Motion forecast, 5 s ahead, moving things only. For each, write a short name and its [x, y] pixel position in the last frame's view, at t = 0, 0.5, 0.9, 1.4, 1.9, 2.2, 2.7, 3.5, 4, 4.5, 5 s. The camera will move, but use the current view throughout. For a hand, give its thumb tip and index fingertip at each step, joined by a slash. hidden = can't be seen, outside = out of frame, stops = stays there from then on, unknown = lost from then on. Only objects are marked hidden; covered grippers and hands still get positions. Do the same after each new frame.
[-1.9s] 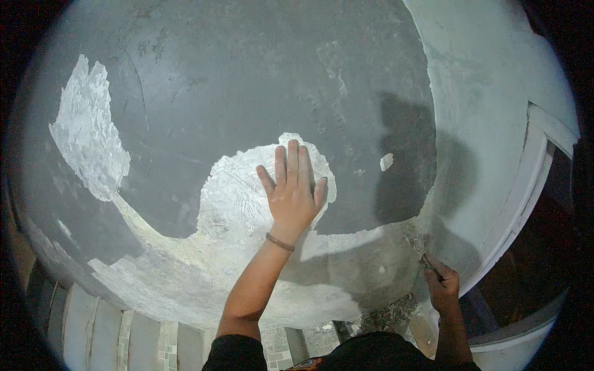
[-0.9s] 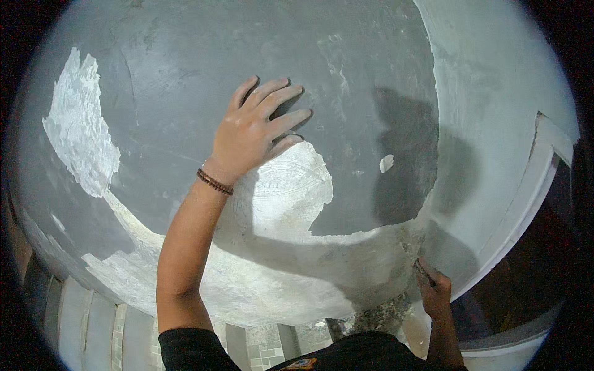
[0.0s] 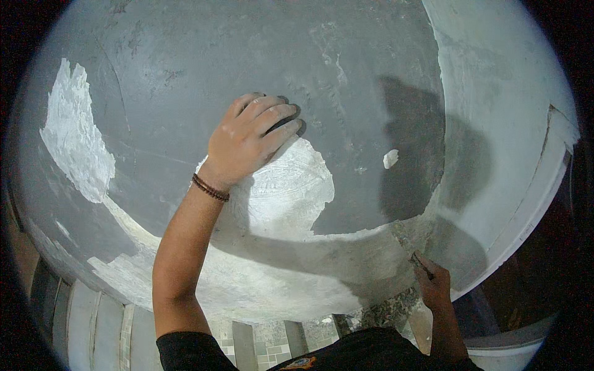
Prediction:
metal putty knife with dark handle: [411, 252] [400, 243] [393, 242] [396, 243] [402, 246] [403, 248] [436, 259] [448, 269] [446, 226] [415, 175] [408, 179]
left hand: [287, 136]/[297, 122] [289, 139]/[295, 132] [286, 139]/[294, 130] [291, 140]/[300, 127] [289, 140]/[298, 129] [297, 138]/[305, 127] [310, 159]/[303, 149] [328, 142]/[323, 148] [339, 150]/[333, 149] [344, 152]/[333, 141] [349, 175]/[347, 161]
right hand: [416, 270]/[417, 254] [406, 266]/[406, 248] [403, 265]/[402, 248] [404, 267]/[404, 250] [409, 270]/[410, 253] [409, 273]/[409, 256] [439, 280]/[438, 270] [450, 294]/[454, 278] [454, 265]/[458, 238] [435, 217]/[434, 189] [424, 211]/[421, 187]

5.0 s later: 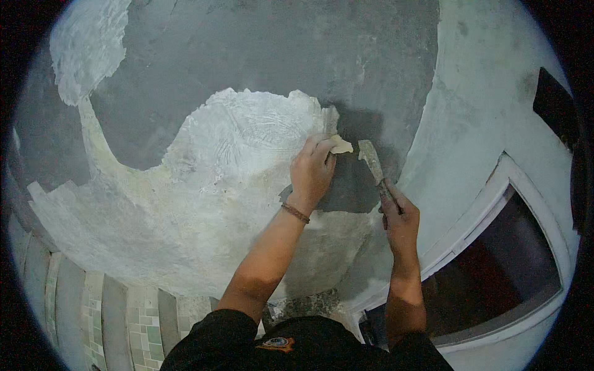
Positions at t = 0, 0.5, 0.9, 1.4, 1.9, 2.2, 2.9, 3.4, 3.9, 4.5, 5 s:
metal putty knife with dark handle: [377, 173] [352, 179] [345, 183] [341, 180] [338, 180] [343, 182] [338, 184] [338, 184] [322, 138] [323, 134] [320, 123]
left hand: [331, 154]/[334, 142] [316, 157]/[313, 150] [307, 155]/[309, 144] [303, 104]/[318, 92] [317, 101]/[317, 94] [307, 95]/[312, 79] [305, 88]/[299, 84] [279, 81]/[272, 83] [257, 96]/[253, 91] [259, 100]/[255, 96] [266, 108]/[273, 85]
right hand: [384, 200]/[385, 182] [358, 204]/[360, 188] [350, 207]/[353, 191] [346, 206]/[349, 189] [344, 208]/[345, 190] [348, 211]/[350, 192] [343, 215]/[345, 197] [344, 213]/[346, 195] [320, 173]/[327, 149] [320, 165]/[328, 139] [319, 165]/[325, 141]

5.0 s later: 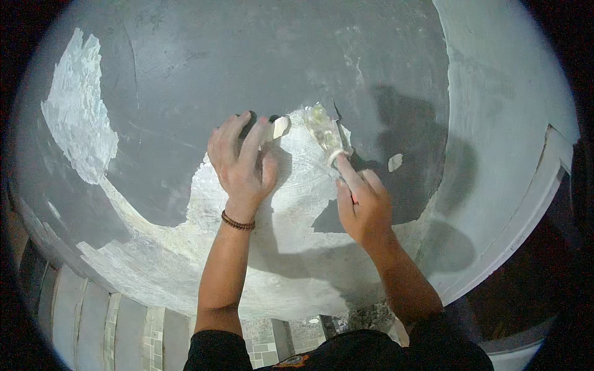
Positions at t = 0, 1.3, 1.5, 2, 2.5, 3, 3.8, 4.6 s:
metal putty knife with dark handle: [332, 146] [307, 161] [305, 158] [326, 136] [315, 150] [340, 203] [342, 211] [359, 201]
left hand: [266, 147]/[264, 123] [269, 147]/[265, 123] [264, 146]/[267, 122] [272, 151]/[273, 124] [275, 149]/[278, 125] [273, 152]/[277, 131] [265, 154]/[272, 133] [264, 150]/[269, 130]
right hand: [342, 192]/[341, 164] [323, 202]/[315, 176] [325, 197]/[316, 172] [361, 158]/[339, 140] [350, 177]/[330, 164] [347, 238]/[348, 214] [344, 244]/[350, 215] [358, 228]/[365, 204]

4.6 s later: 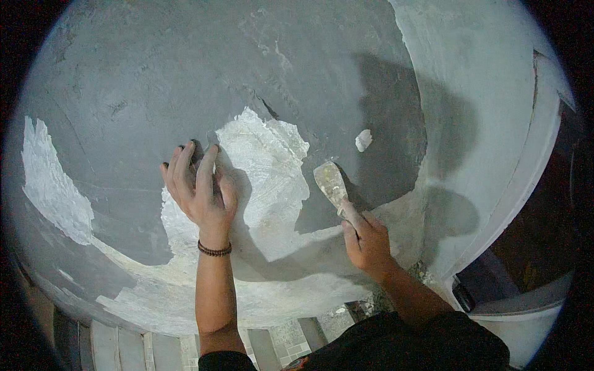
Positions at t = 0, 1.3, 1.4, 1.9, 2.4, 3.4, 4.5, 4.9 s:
metal putty knife with dark handle: [336, 193] [343, 158] [350, 155] [363, 150] [369, 160] [370, 170] [316, 153] [303, 134]
left hand: [217, 170]/[215, 149] [235, 166]/[228, 139] [255, 159]/[255, 126] [300, 116]/[300, 104] [299, 93]/[289, 85] [278, 128]/[283, 104] [261, 129]/[263, 99] [258, 119]/[249, 77]
right hand: [344, 221]/[342, 195] [355, 183]/[350, 154] [362, 177]/[354, 151] [380, 175]/[369, 149] [376, 197]/[373, 162] [380, 209]/[377, 179] [337, 185]/[330, 158] [331, 174]/[325, 145]

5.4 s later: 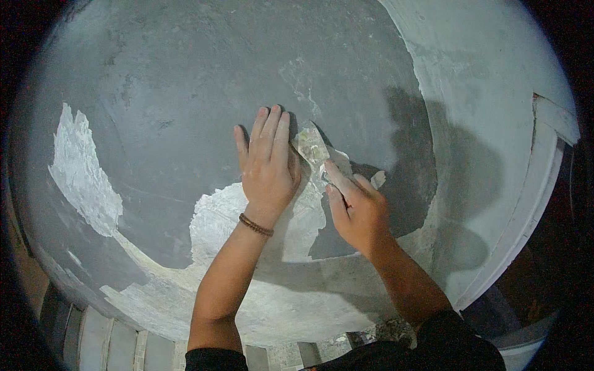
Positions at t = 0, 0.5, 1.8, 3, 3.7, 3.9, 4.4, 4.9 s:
metal putty knife with dark handle: [319, 161] [321, 154] [313, 147] [368, 176] [382, 203] [386, 203] [339, 196] [315, 148]
left hand: [284, 148]/[286, 113] [288, 139]/[289, 111] [267, 131]/[272, 97] [289, 119]/[277, 92] [350, 217]/[351, 182] [330, 236]/[327, 205] [237, 242]/[207, 228] [242, 245]/[217, 229]
right hand: [333, 189]/[330, 163] [340, 182]/[336, 156] [326, 184]/[323, 153] [374, 208]/[375, 184] [391, 235]/[391, 210] [394, 241]/[393, 215] [350, 231]/[349, 206] [333, 191]/[332, 165]

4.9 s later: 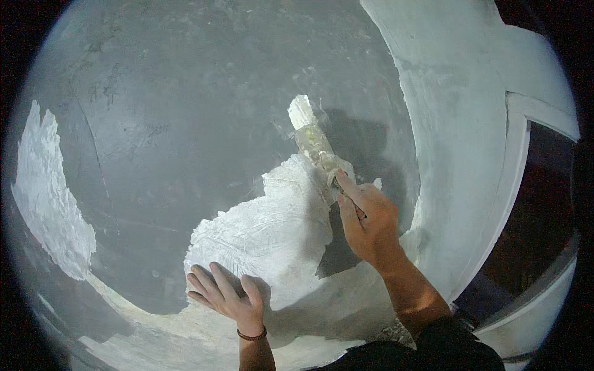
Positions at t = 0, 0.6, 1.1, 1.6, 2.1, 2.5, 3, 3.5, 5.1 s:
metal putty knife with dark handle: [322, 160] [317, 143] [319, 143] [317, 142] [312, 129] [311, 119] [343, 174] [336, 191] [353, 132]
left hand: [240, 276]/[210, 263] [245, 276]/[220, 259] [251, 182]/[239, 135] [266, 130]/[250, 87] [267, 131]/[251, 87] [272, 131]/[259, 87] [280, 135]/[288, 99] [280, 136]/[287, 97] [303, 138]/[303, 95]
right hand: [344, 201]/[341, 174] [340, 184]/[334, 156] [337, 181]/[333, 151] [340, 177]/[331, 151] [334, 172]/[328, 144] [328, 156]/[322, 127] [358, 212]/[356, 183] [346, 227]/[346, 199] [376, 144]/[351, 135]

